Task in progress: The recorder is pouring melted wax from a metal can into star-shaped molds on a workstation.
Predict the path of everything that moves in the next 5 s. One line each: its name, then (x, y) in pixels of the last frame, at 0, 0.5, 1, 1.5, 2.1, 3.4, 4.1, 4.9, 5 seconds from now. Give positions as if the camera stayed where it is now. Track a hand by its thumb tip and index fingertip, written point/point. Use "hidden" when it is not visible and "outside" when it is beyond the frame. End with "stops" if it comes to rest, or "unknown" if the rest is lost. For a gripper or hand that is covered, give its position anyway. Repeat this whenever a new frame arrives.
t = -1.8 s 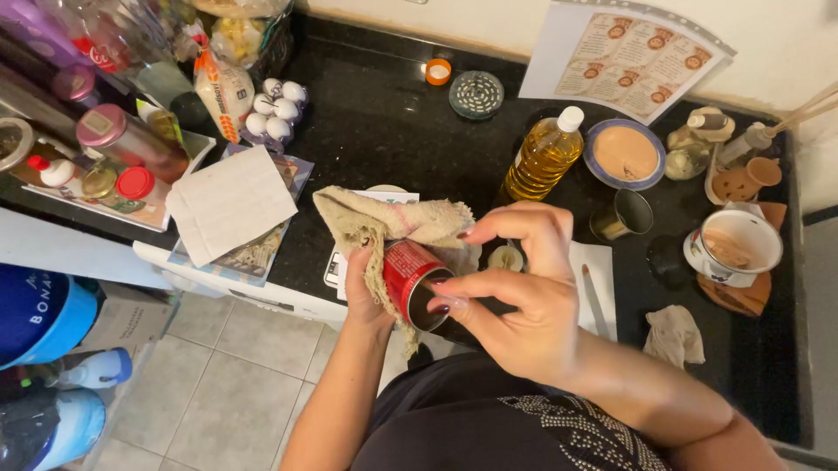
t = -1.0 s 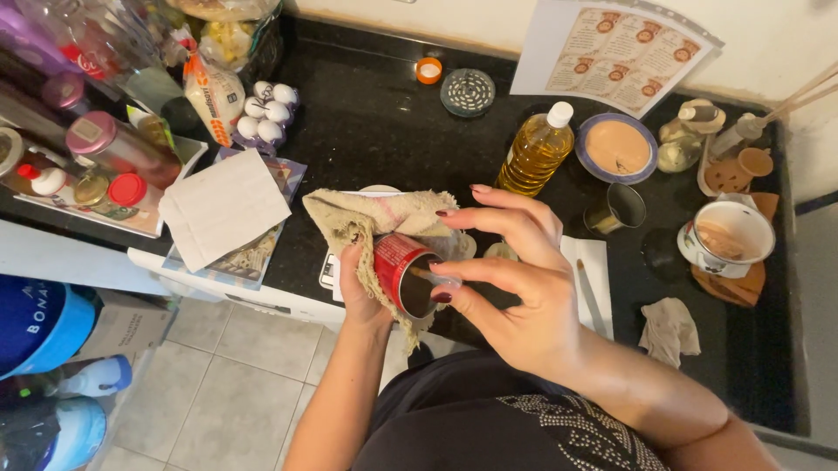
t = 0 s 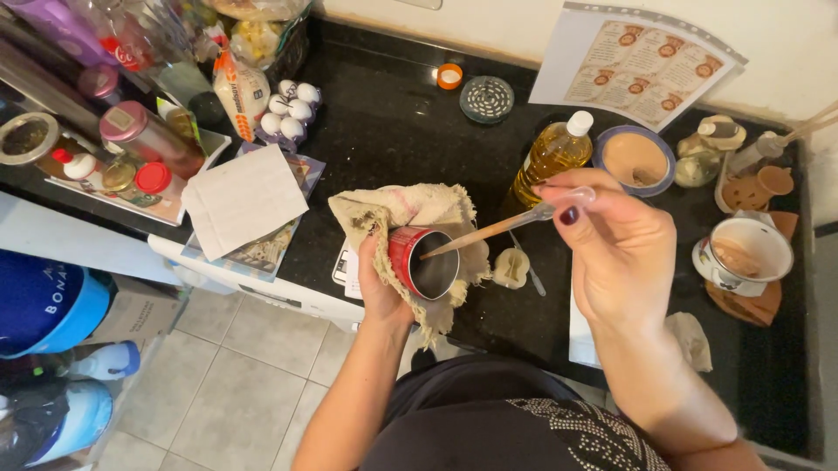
red metal can: (423, 262) (428, 278) (426, 281) (429, 282) (428, 279) (425, 288) (420, 263) (445, 263) (458, 263)
frayed beige cloth: (398, 217) (401, 224) (399, 224) (400, 226) (400, 224) (399, 230) (399, 219) (421, 223) (438, 222)
wax-stained plastic pipette: (508, 224) (478, 272) (479, 288) (488, 275) (506, 248) (460, 297) (515, 219) (492, 273) (504, 265)
left hand: (373, 231)/(405, 220) (377, 240)/(419, 228) (373, 243)/(410, 225) (376, 245)/(419, 232) (375, 242)/(422, 241) (373, 248)/(422, 252) (369, 239)/(403, 227) (392, 238)/(426, 223) (407, 240)/(442, 229)
right hand: (564, 214)/(561, 203) (491, 272)/(499, 263) (492, 293)/(497, 270) (504, 292)/(512, 270) (553, 244)/(545, 215) (455, 323)/(473, 287) (571, 192)/(581, 191) (493, 289)/(505, 266) (515, 255)/(532, 240)

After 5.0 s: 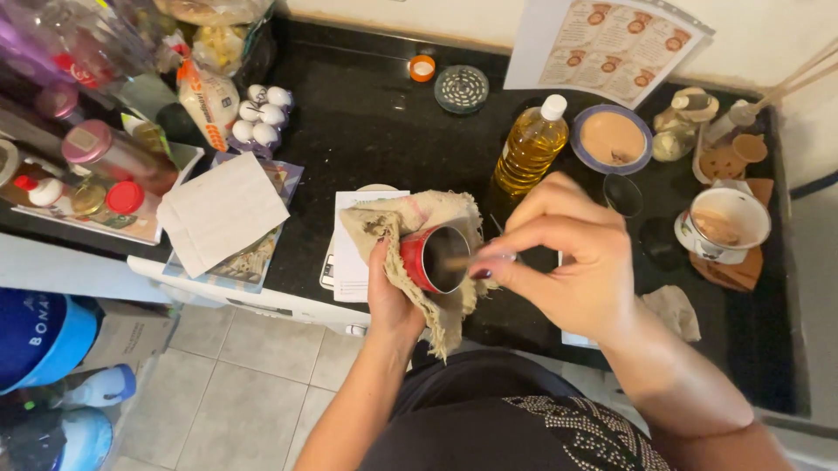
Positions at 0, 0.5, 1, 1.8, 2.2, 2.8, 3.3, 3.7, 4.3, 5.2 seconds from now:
red metal can: (436, 259) (494, 291) (433, 266) (466, 300) (475, 299) (518, 315) (576, 306) (614, 253) (599, 235) (561, 231)
frayed beige cloth: (412, 218) (498, 252) (458, 251) (475, 252) (495, 262) (509, 278) (532, 297) (567, 283) (561, 230) (599, 189)
wax-stained plastic pipette: (477, 262) (597, 297) (627, 282) (585, 256) stops
cream silicone candle mold: hidden hidden hidden hidden hidden (460, 237) (460, 237) (460, 237) (469, 239) (517, 257)
left hand: (382, 240)/(417, 226) (461, 249)/(492, 252) (416, 241)/(443, 241) (435, 242)/(462, 242) (456, 245)/(484, 249) (493, 267)/(532, 281) (527, 314)/(537, 307) (474, 283)/(452, 262) (472, 265)/(451, 238) (533, 294)/(508, 230)
right hand: (486, 252)/(501, 236) (633, 306)/(638, 300) (664, 321)/(666, 315) (563, 296)/(583, 274) (543, 324)/(549, 226) (508, 330)/(514, 264) (546, 323)/(565, 267) (607, 280)/(594, 229) (585, 267)/(570, 215) (620, 235)/(550, 174)

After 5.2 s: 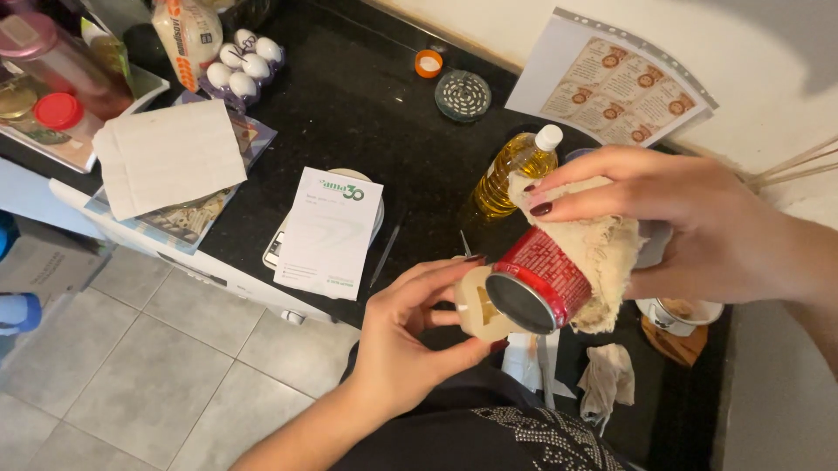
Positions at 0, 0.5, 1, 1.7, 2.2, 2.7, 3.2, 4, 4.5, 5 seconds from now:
red metal can: (540, 281) (537, 316) (534, 338) (540, 359) (543, 361) (544, 361) (545, 360) (553, 351) (577, 318) (557, 317)
frayed beige cloth: (592, 249) (592, 279) (587, 296) (597, 312) (601, 313) (601, 313) (603, 314) (608, 306) (638, 272) (622, 274)
cream silicone candle mold: (487, 302) (486, 324) (484, 337) (487, 352) (487, 353) (488, 352) (490, 352) (493, 353) (509, 352) (513, 351)
left hand: (492, 339)/(483, 263) (495, 365)/(488, 280) (493, 381)/(485, 296) (497, 396)/(493, 308) (496, 398)/(493, 310) (496, 401)/(494, 311) (496, 403)/(496, 311) stops
right hand: (599, 301)/(545, 217) (609, 320)/(533, 250) (604, 344)/(531, 271) (607, 354)/(536, 287) (595, 350)/(536, 290) (596, 356)/(537, 289) (599, 353)/(539, 290) (607, 348)/(542, 282) (621, 327)/(576, 240) (611, 324)/(555, 249)

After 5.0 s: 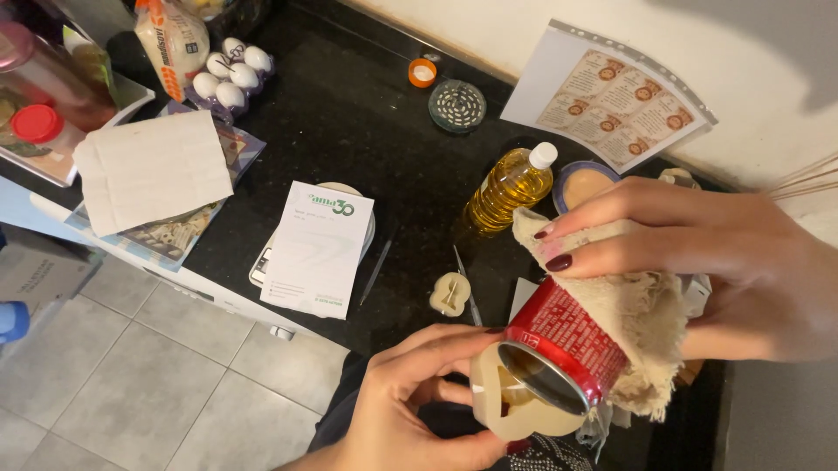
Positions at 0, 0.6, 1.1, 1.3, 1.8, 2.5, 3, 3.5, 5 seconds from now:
red metal can: (563, 347) (552, 349) (553, 355) (552, 356) (552, 357) (552, 359) (554, 361) (564, 352) (627, 432)
frayed beige cloth: (631, 302) (619, 307) (623, 313) (622, 315) (625, 315) (625, 319) (628, 321) (632, 309) (694, 387)
cream silicone candle mold: (519, 390) (516, 389) (516, 390) (516, 390) (516, 391) (516, 393) (516, 395) (518, 394) (524, 423)
left hand: (502, 436)/(504, 336) (502, 434)/(500, 336) (502, 439)/(500, 337) (500, 439)/(498, 337) (500, 439)/(498, 336) (502, 441)/(500, 337) (505, 441)/(501, 340) (504, 442)/(501, 337) (467, 421)/(497, 385)
right hand: (619, 353)/(560, 276) (610, 347)/(559, 275) (622, 353)/(556, 281) (625, 355)/(556, 282) (625, 356)/(559, 281) (627, 369)/(560, 287) (630, 376)/(561, 288) (614, 351)/(570, 281) (662, 357)/(627, 322)

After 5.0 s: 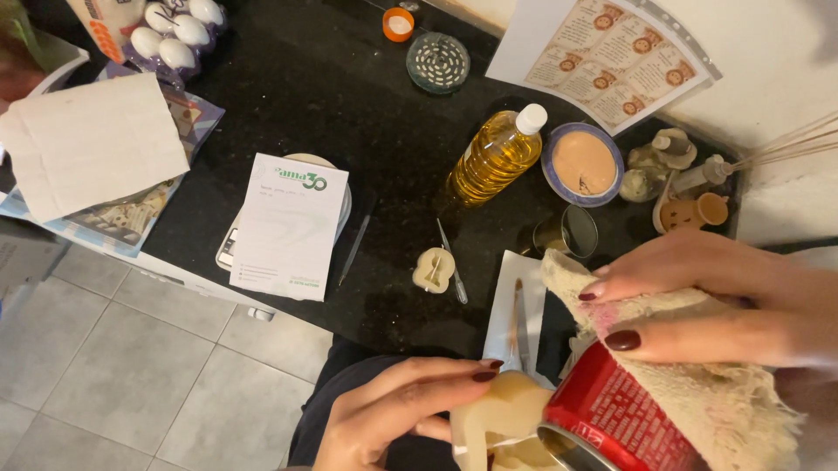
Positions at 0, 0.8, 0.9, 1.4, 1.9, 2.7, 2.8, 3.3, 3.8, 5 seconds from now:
red metal can: (615, 419) (597, 430) (596, 430) (585, 436) (578, 440) (568, 442) stops
frayed beige cloth: (687, 373) (681, 398) (680, 398) (675, 403) (671, 410) (655, 362) (654, 362) (650, 357) (655, 359) (651, 365)
cream silicone candle mold: (508, 429) (502, 434) (501, 434) (497, 437) (496, 438) stops
left hand: (444, 434)/(479, 382) (447, 454)/(480, 377) (451, 459)/(477, 378) outside/(478, 378) outside/(477, 378) outside/(474, 376) outside/(477, 375) outside/(472, 381) outside/(477, 391) (428, 465)/(476, 391)
right hand: (656, 342)/(618, 302) (655, 407)/(604, 373) (658, 405)/(608, 373) (659, 416)/(596, 381) (654, 433)/(593, 386) (638, 463)/(580, 391) (639, 462)/(580, 396) (640, 456)/(585, 391) (645, 444)/(590, 392) outside/(585, 393)

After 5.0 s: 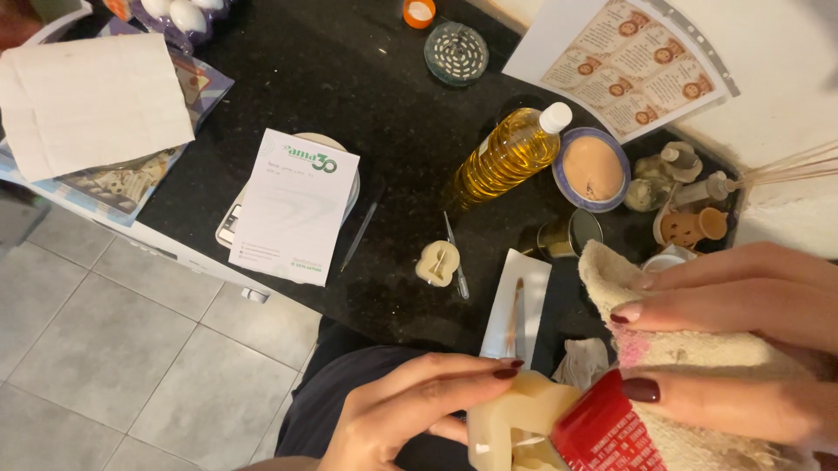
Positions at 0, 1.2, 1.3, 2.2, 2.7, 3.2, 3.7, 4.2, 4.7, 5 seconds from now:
red metal can: (605, 430) (608, 430) (608, 430) (648, 416) (627, 420) (623, 421) (622, 424) (620, 425) (629, 423) (646, 398)
frayed beige cloth: (700, 360) (703, 361) (703, 361) (729, 383) (724, 346) (720, 342) (723, 344) (725, 348) (727, 382) (731, 354)
left hand: (461, 448)/(500, 377) (448, 443)/(499, 376) (448, 445)/(500, 378) (458, 438)/(503, 369) (466, 450)/(501, 364) (476, 459)/(503, 368) (462, 458)/(501, 368) (461, 452)/(498, 369) (476, 455)/(500, 369) (473, 453)/(493, 365)
right hand: (676, 469)/(630, 383) outside/(630, 381) (669, 465)/(626, 381) (696, 375)/(662, 337) (679, 405)/(657, 368) (685, 415)/(652, 368) (680, 414)/(655, 373) (685, 421)/(650, 373) (685, 397)/(660, 356) (695, 399)/(664, 305)

